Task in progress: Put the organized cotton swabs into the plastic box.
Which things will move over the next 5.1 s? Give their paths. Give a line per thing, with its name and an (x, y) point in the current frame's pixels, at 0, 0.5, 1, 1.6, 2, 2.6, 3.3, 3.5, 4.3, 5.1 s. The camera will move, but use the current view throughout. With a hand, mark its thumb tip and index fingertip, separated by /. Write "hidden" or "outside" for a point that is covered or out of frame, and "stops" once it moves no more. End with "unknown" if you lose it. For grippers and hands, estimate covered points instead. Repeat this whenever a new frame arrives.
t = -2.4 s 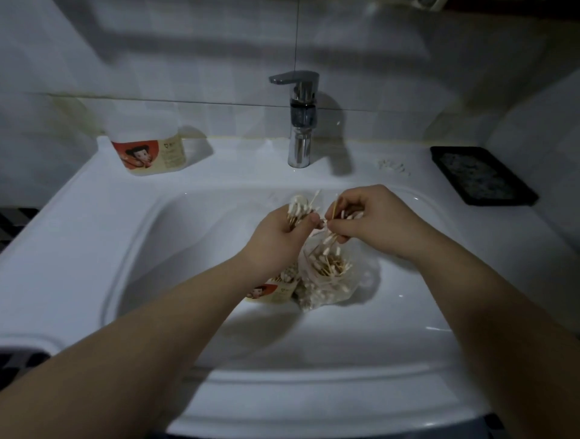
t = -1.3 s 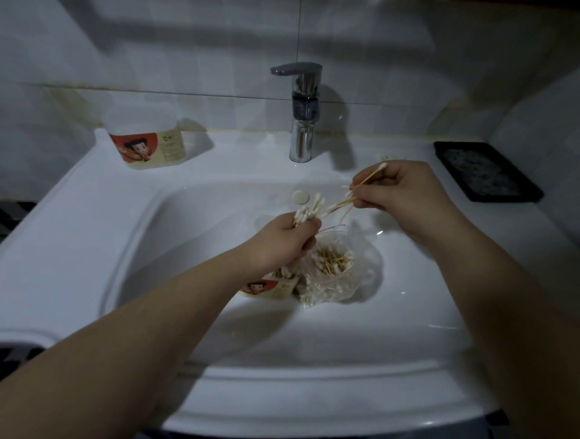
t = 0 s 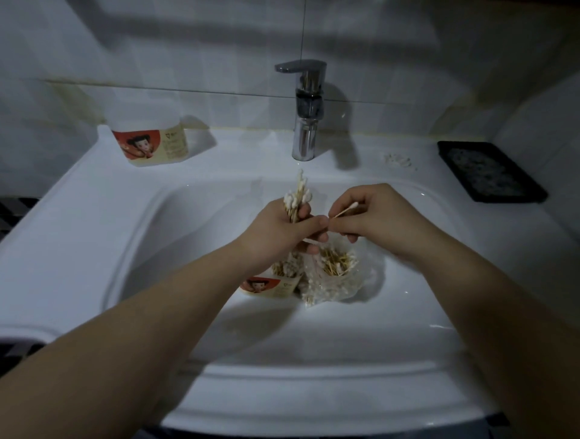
bundle of cotton swabs: (295, 205) (304, 209) (308, 212) (299, 220) (302, 223) (304, 227) (276, 220) (278, 216) (293, 219) (300, 215)
clear plastic bag of cotton swabs: (332, 274) (332, 274) (332, 274) (332, 274) (332, 274) (332, 274) (332, 274) (332, 274) (332, 274) (322, 265)
left hand: (324, 221)/(305, 221) (325, 216)/(326, 226) (326, 218)/(321, 241) (322, 212)/(319, 230) (323, 215)/(327, 225) (324, 223)/(332, 230) (292, 191)/(292, 208) (283, 181)/(292, 198) (310, 198)/(313, 215) (324, 214)/(317, 220)
right hand: (329, 227)/(333, 218) (334, 207)/(329, 199) (331, 210)/(315, 171) (297, 280)/(302, 181) (301, 263)/(301, 178) (292, 273)/(288, 184) (333, 242)/(324, 240) (323, 265)/(319, 240) (328, 247)/(326, 244) (340, 199)/(336, 195)

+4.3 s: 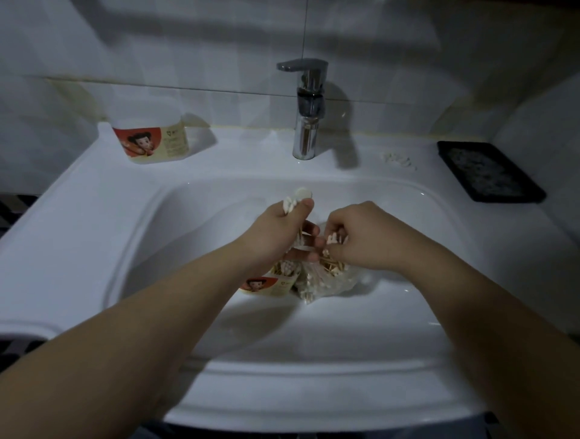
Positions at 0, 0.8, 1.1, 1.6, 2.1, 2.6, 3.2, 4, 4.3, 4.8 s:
bundle of cotton swabs: (294, 217) (301, 214) (301, 216) (301, 223) (294, 212) (288, 208) (286, 200) (305, 204) (284, 194) (281, 195)
clear plastic bag of cotton swabs: (326, 275) (324, 261) (323, 267) (322, 267) (330, 268) stops
left hand: (311, 196)/(314, 213) (325, 212)/(318, 218) (327, 236)/(314, 222) (318, 241)/(309, 229) (298, 217)/(305, 211) (310, 222)/(296, 219) (312, 206)/(299, 211) (319, 213)/(324, 205) (302, 191)/(305, 192) (303, 185)/(306, 189)
right hand: (328, 245)/(326, 242) (341, 197)/(337, 193) (332, 206)/(329, 205) (340, 212)/(336, 207) (351, 219)/(342, 213) (332, 234)/(322, 230) (342, 217)/(334, 211) (319, 217)/(324, 182) (309, 238)/(309, 213) (318, 225)/(321, 239)

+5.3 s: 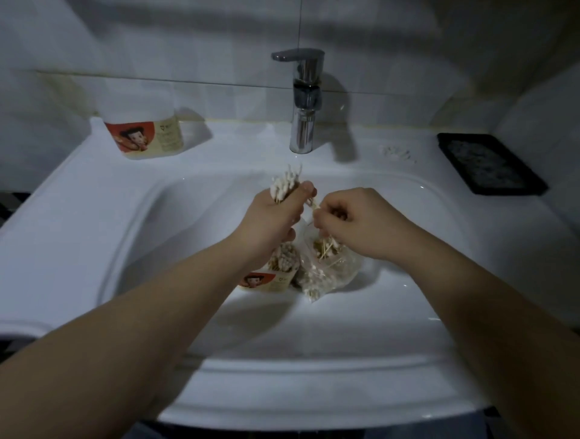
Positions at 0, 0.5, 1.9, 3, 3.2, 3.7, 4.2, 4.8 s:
bundle of cotton swabs: (285, 192) (268, 189) (276, 192) (302, 217) (303, 219) (302, 221) (293, 216) (298, 228)
clear plastic bag of cotton swabs: (326, 263) (326, 263) (326, 263) (326, 263) (326, 263) (326, 263) (326, 263) (327, 275)
left hand: (306, 181)/(311, 198) (283, 171)/(292, 187) (302, 182)/(302, 195) (320, 206)/(333, 211) (319, 211)/(331, 214) (316, 211)/(329, 215) (319, 203)/(327, 206) (322, 246)/(303, 243)
right hand: (315, 211)/(321, 228) (317, 199)/(314, 204) (313, 205)/(318, 216) (295, 258)/(291, 175) (289, 253)/(286, 175) (285, 249)/(280, 182) (300, 251)/(292, 184) (325, 261)/(318, 236)

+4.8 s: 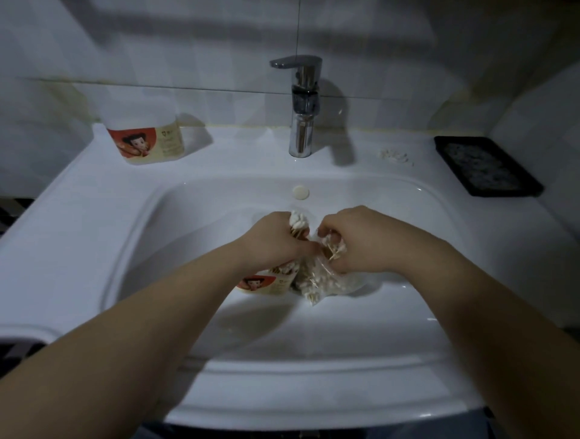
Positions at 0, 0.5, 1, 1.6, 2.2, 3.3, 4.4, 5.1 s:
bundle of cotton swabs: (298, 231) (295, 230) (302, 232) (303, 237) (299, 210) (301, 224) (281, 197) (302, 213)
small bunch of loose cotton swabs: hidden hidden (347, 242) (342, 224) (339, 213) (344, 213) (341, 207) (339, 212)
left hand: (322, 248)/(303, 245) (301, 247)/(298, 244) (321, 241)/(317, 248) (311, 258)/(304, 260) (310, 216)/(308, 223) (308, 231)/(303, 228) (302, 184)/(308, 198) (324, 215)/(312, 229)
right hand: (325, 263)/(318, 238) (323, 267)/(317, 264) (347, 257)/(341, 256) (328, 219)/(324, 223) (327, 212)/(322, 213) (344, 216)/(336, 209) (341, 205)/(335, 195) (338, 211)/(331, 202)

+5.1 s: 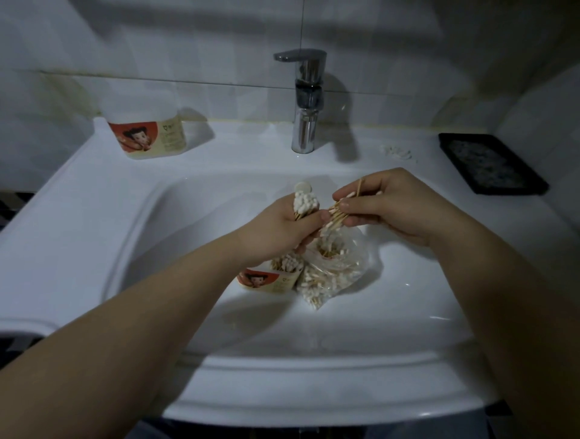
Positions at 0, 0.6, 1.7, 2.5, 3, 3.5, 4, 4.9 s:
bundle of cotton swabs: (304, 210) (295, 201) (300, 205) (291, 204) (292, 205) (296, 208) (290, 208) (273, 193)
left hand: (327, 212)/(315, 226) (316, 195)/(300, 214) (329, 207)/(315, 224) (317, 218)/(317, 212) (313, 221)/(310, 219) (306, 221)/(319, 218) (306, 218)/(320, 211) (294, 171)/(297, 192)
right hand: (341, 208)/(334, 199) (345, 209)/(340, 200) (336, 199)/(324, 189) (341, 198)/(336, 187) (342, 211)/(332, 196) (349, 204)/(338, 195) (335, 218)/(323, 209) (344, 206)/(336, 201)

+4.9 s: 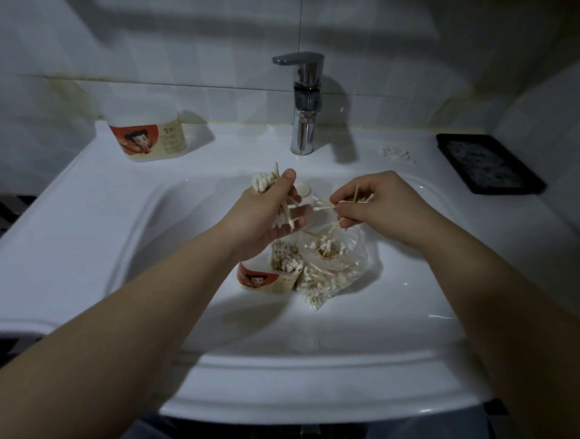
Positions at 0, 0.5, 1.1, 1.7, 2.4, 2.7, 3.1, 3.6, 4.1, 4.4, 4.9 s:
bundle of cotton swabs: (272, 195) (280, 197) (296, 207) (292, 200) (289, 202) (294, 206) (290, 202) (293, 205) (293, 206) (297, 207) (291, 204)
small bunch of loose cotton swabs: (343, 207) (342, 212) (344, 209) (351, 205) (351, 206) (346, 204) (346, 197) (328, 209) (326, 214) (319, 209) hidden
left hand: (293, 172)/(296, 193) (312, 193)/(309, 204) (323, 225)/(310, 226) (319, 201)/(307, 212) (309, 211)/(302, 216) (315, 219)/(314, 222) (318, 198)/(314, 215) (319, 221)/(313, 214) (310, 223)/(305, 219) (314, 219)/(314, 228) (317, 197)/(312, 215)
right hand: (342, 207)/(335, 202) (332, 218)/(327, 206) (334, 213)/(329, 205) (343, 204)/(339, 196) (342, 206)/(340, 200) (333, 210)/(333, 204) (334, 196)/(332, 189) (331, 203)/(330, 190) (336, 207)/(331, 203) (330, 206)/(327, 200) (316, 211)/(317, 191)

